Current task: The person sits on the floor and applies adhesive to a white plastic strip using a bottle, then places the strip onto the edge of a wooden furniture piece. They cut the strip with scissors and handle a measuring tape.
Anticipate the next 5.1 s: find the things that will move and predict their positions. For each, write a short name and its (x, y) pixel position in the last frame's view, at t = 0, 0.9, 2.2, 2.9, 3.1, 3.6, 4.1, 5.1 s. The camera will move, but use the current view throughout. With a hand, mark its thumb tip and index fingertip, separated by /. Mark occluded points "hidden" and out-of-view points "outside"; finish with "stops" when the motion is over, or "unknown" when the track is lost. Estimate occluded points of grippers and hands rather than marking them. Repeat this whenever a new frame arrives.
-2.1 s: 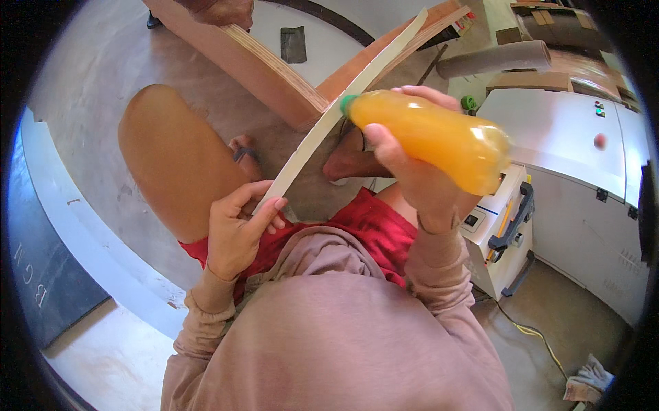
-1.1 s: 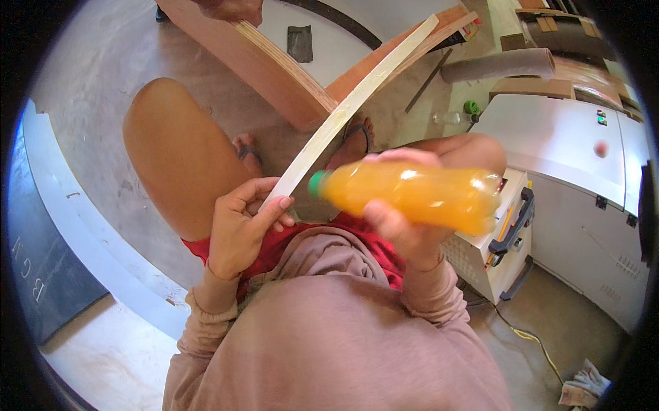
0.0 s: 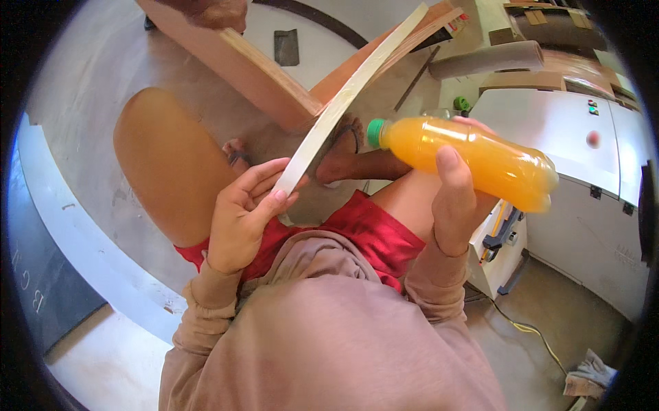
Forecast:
white plastic edge strip: (345, 97) (349, 90) (361, 74) (360, 77) (361, 78) (358, 80) stops
orange adhesive bottle with green cap: (465, 157) (414, 151) (391, 141) (390, 131) (391, 132) (388, 146) (381, 157) (393, 177)
left hand: (282, 192)/(287, 162) (279, 189)/(286, 164) (299, 155)/(305, 136) (297, 157)/(309, 149) (298, 162)/(310, 150) (299, 172)/(310, 152) (300, 165)/(309, 158) (302, 168)/(311, 160)
right hand: (433, 149)/(463, 121) (362, 159)/(386, 135) (325, 145)/(346, 112) (324, 153)/(340, 107) (326, 151)/(342, 103) (327, 159)/(339, 112) (327, 144)/(339, 108) (335, 188)/(354, 141)

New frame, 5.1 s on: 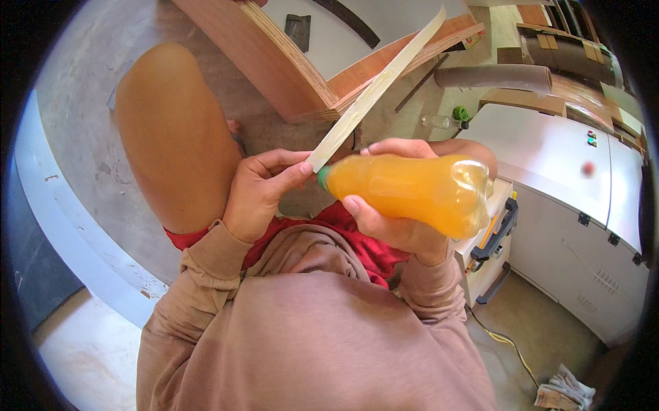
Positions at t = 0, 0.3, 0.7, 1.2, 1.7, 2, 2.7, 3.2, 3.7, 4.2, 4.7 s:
white plastic edge strip: (379, 86) (378, 89) (380, 85) (385, 76) (382, 80) (375, 76) (363, 74) (368, 79) (369, 82) (371, 84) (371, 89)
orange adhesive bottle with green cap: (409, 189) (472, 155) (434, 127) (439, 112) (463, 107) (426, 131) (399, 188) (409, 201) (413, 213) (411, 218) (402, 227)
left hand: (307, 165)/(316, 157) (309, 167)/(316, 157) (314, 172)/(324, 156) (316, 169)/(320, 155) (309, 161)/(317, 151) (297, 154)/(312, 138) (244, 137)/(312, 129) (255, 140)/(322, 136) (258, 143)/(329, 147) (268, 142)/(332, 148) (318, 163)/(333, 155)
right hand: (346, 192)/(374, 147) (425, 143)/(459, 117) (378, 124)/(407, 100) (368, 108)/(397, 92) (411, 92)/(439, 81) (356, 124)/(392, 93) (332, 173)/(345, 141) (337, 180)/(365, 140) (344, 198)/(376, 155) (352, 199)/(382, 157) (353, 210)/(372, 188)

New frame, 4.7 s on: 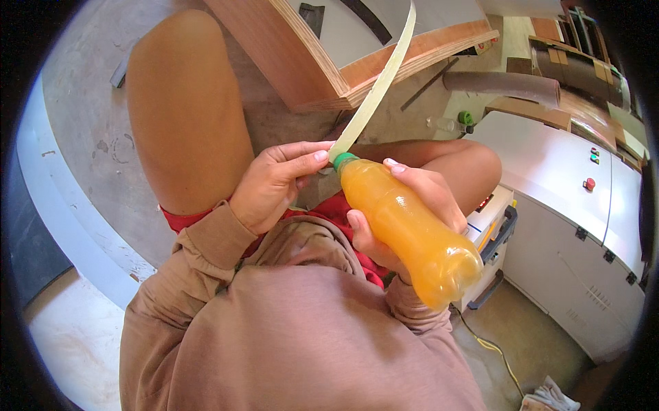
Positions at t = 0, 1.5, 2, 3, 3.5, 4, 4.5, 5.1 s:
white plastic edge strip: (383, 82) (411, 69) outside outside outside outside (340, 5) outside
orange adhesive bottle with green cap: (407, 224) (469, 173) (502, 157) (541, 138) (539, 131) (527, 126) (521, 134) (529, 119)
left hand: (322, 152)/(338, 146) (356, 160)/(361, 151) (366, 72)/(371, 63) outside outside outside outside outside
right hand: (356, 203)/(379, 181) (435, 134)/(441, 110) (526, 75)/(496, 44) (540, 145)/(529, 113) (538, 139)/(527, 106) (534, 131)/(520, 99) (532, 134)/(515, 102) (533, 128)/(518, 95)

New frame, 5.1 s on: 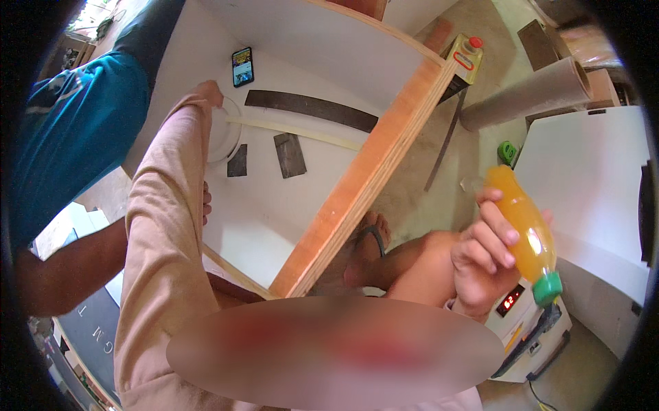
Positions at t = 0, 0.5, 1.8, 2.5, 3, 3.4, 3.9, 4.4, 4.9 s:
orange adhesive bottle with green cap: (522, 228) (535, 321) (436, 102) (427, 95) (425, 102) stops
clear bottle with black cap: (473, 185) (473, 185) (480, 188) (436, 105) (444, 114) stops
short dark strip offcut: hidden hidden hidden hidden (409, 246) (401, 260) (392, 275) (445, 385) (534, 363)
left hand: (217, 108)/(212, 101) (377, 260)/(430, 157) (428, 106)/(412, 89) (414, 107)/(404, 82) (414, 151)/(409, 154) (518, 174)/(515, 175) (223, 332)/(220, 305) (260, 320)/(246, 287) (315, 345)/(321, 331)
right hand: (547, 211)/(501, 187) (502, 206)/(464, 182) (459, 178)/(482, 188) (413, 114)/(431, 106) (403, 261)/(413, 253) (383, 263)/(388, 253) (385, 288)/(387, 285) (442, 399)/(442, 396) (524, 372)/(525, 373)

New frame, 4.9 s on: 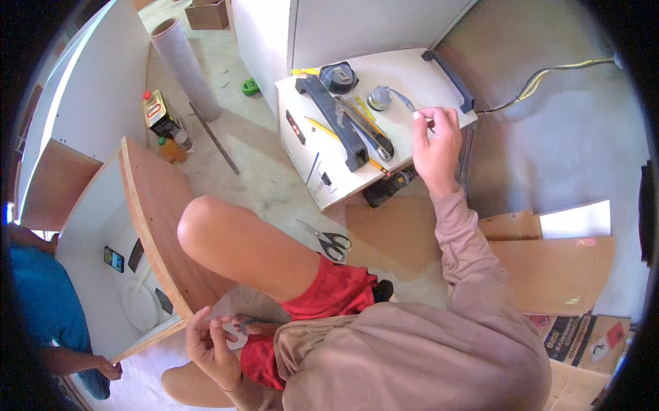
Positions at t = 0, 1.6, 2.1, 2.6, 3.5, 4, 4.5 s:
short dark strip offcut: (404, 101) (386, 130) (386, 130) (386, 130) (386, 130) (386, 130) hidden
black tape measure with yellow strap: (339, 77) (406, 114) stops
yellow pencil: (342, 141) (342, 141) (377, 159) (373, 117) stops
black-handled scissors: (327, 241) (327, 241) (327, 241) (327, 241) (296, 223) (273, 208) (373, 105)
left hand: (212, 318)/(205, 307) (266, 256)/(270, 236) (259, 268)/(258, 249) (168, 332)/(168, 327) (182, 321)/(176, 332) (159, 363)/(165, 357) (134, 360)/(132, 353)
right hand: (414, 116)/(421, 114) (403, 116)/(417, 97) (400, 175)/(402, 170) (402, 185)/(404, 180) (325, 226)/(330, 216) (285, 223)/(282, 208) (400, 141)/(387, 95)

